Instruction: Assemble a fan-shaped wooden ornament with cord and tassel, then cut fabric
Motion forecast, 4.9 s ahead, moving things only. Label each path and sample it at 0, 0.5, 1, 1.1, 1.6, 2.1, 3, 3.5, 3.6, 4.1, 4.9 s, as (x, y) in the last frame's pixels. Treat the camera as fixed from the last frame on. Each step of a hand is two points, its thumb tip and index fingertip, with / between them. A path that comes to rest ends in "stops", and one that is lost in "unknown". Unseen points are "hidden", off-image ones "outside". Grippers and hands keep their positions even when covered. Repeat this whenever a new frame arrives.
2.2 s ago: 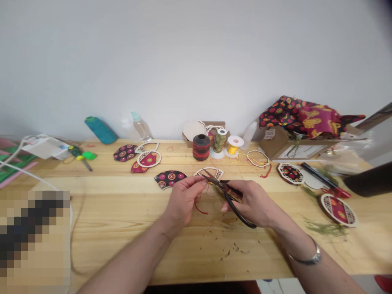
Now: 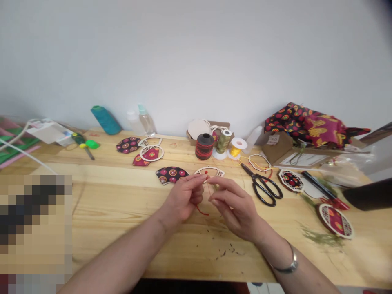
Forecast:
black scissors: (260, 183) (260, 183) (260, 183) (260, 183) (258, 183) (244, 181) (222, 201) (222, 200) (222, 200) (223, 199) (227, 198)
short red cord: (202, 210) (203, 217) (197, 207) (196, 206) (195, 206) (195, 205) (198, 198) (199, 199) (199, 199) (200, 199) (197, 195)
left hand: (209, 175)/(205, 182) (214, 184)/(208, 190) (214, 180)/(214, 184) (213, 179)/(213, 183) (208, 175)/(210, 181) (208, 173)/(207, 176) (202, 167)/(203, 170) (203, 169)/(205, 171) (204, 169)/(205, 173) (204, 167)/(206, 172) (203, 167)/(205, 176)
right hand: (216, 201)/(209, 204) (211, 206)/(213, 219) (225, 200)/(221, 206) (242, 181)/(234, 182) (273, 193)/(268, 190) (231, 192)/(228, 182) (227, 190)/(213, 219) (228, 190)/(209, 214) (227, 190)/(209, 213) (223, 194)/(215, 213) (223, 192)/(219, 216)

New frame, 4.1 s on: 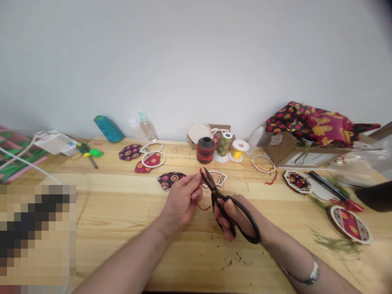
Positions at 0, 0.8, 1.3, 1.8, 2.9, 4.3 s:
black scissors: (225, 206) (228, 206) (273, 182) (278, 194) stops
short red cord: (202, 206) (199, 202) (196, 188) (190, 185) (207, 190) (212, 205)
left hand: (205, 173)/(208, 177) (204, 172)/(207, 181) (194, 166)/(200, 169) (183, 166)/(191, 166) (202, 169)/(219, 185) (218, 194)/(224, 197)
right hand: (225, 201)/(218, 220) (225, 199)/(223, 223) (270, 182)/(281, 192) (241, 182)/(236, 182) (218, 189)/(216, 190) (218, 188)/(220, 192)

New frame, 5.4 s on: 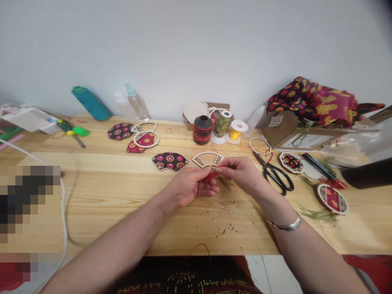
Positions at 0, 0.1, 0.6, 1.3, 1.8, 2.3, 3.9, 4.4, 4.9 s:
short red cord: (211, 176) (210, 175) (214, 174) (212, 176) (216, 177) (230, 158) (239, 154) stops
fan-shaped wooden frame: (208, 158) (208, 158) (208, 158) (208, 158) (208, 158) (208, 158) (210, 161) (210, 166) (209, 167)
left hand: (212, 170)/(217, 175) (210, 169)/(217, 175) (212, 173)/(217, 177) (213, 175)/(216, 180) (215, 176)/(215, 183) (211, 166)/(212, 173) (199, 180)/(211, 158) (202, 178)/(210, 159) (199, 174)/(205, 156)
right hand: (215, 169)/(216, 173) (216, 167)/(217, 171) (217, 168)/(217, 170) (214, 173)/(205, 169) (218, 172)/(219, 177) (234, 156)/(229, 161) unknown

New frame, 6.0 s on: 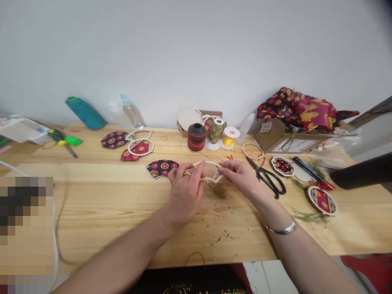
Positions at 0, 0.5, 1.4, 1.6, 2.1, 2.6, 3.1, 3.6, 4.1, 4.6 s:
fan-shaped wooden frame: (209, 171) (214, 154) (207, 161) (207, 160) (207, 161) (210, 159) stops
green tassel with yellow cord: (216, 189) (212, 178) (205, 186) (205, 187) hidden hidden hidden hidden hidden (201, 191)
left hand: (198, 180)/(206, 163) (207, 172)/(203, 163) (211, 177)/(207, 174) (210, 176)/(207, 174) (209, 175)/(206, 174) (206, 175)/(207, 173) (210, 177)/(205, 172) (204, 173)/(207, 175) (205, 172)/(209, 177) (207, 172)/(206, 178)
right hand: (217, 167)/(216, 169) (227, 158)/(228, 160) (221, 164)/(221, 166) (221, 163)/(221, 166) (214, 171)/(211, 169) (212, 172)/(212, 178) stops

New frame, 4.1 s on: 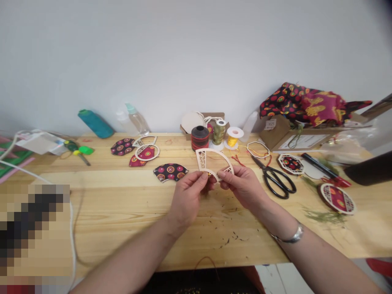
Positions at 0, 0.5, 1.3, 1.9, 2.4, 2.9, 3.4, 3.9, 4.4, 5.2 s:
fan-shaped wooden frame: (214, 161) (214, 162) (217, 161) (214, 163) (213, 164) (213, 168) (217, 179) (217, 182) (216, 181) (212, 184)
left hand: (210, 174)/(214, 178) (212, 174)/(211, 179) (211, 181)/(215, 173) (217, 180)/(216, 177) (217, 180)/(218, 177) (217, 179)/(215, 178) (217, 181)/(217, 180) stops
right hand: (218, 173)/(218, 178) (219, 173)/(219, 178) (222, 170)/(223, 176) (224, 170)/(222, 171) (223, 168)/(223, 163) (228, 167)/(223, 166) (221, 176)/(216, 179) (223, 172)/(220, 170) (221, 176)/(216, 179) (218, 179)/(216, 182)

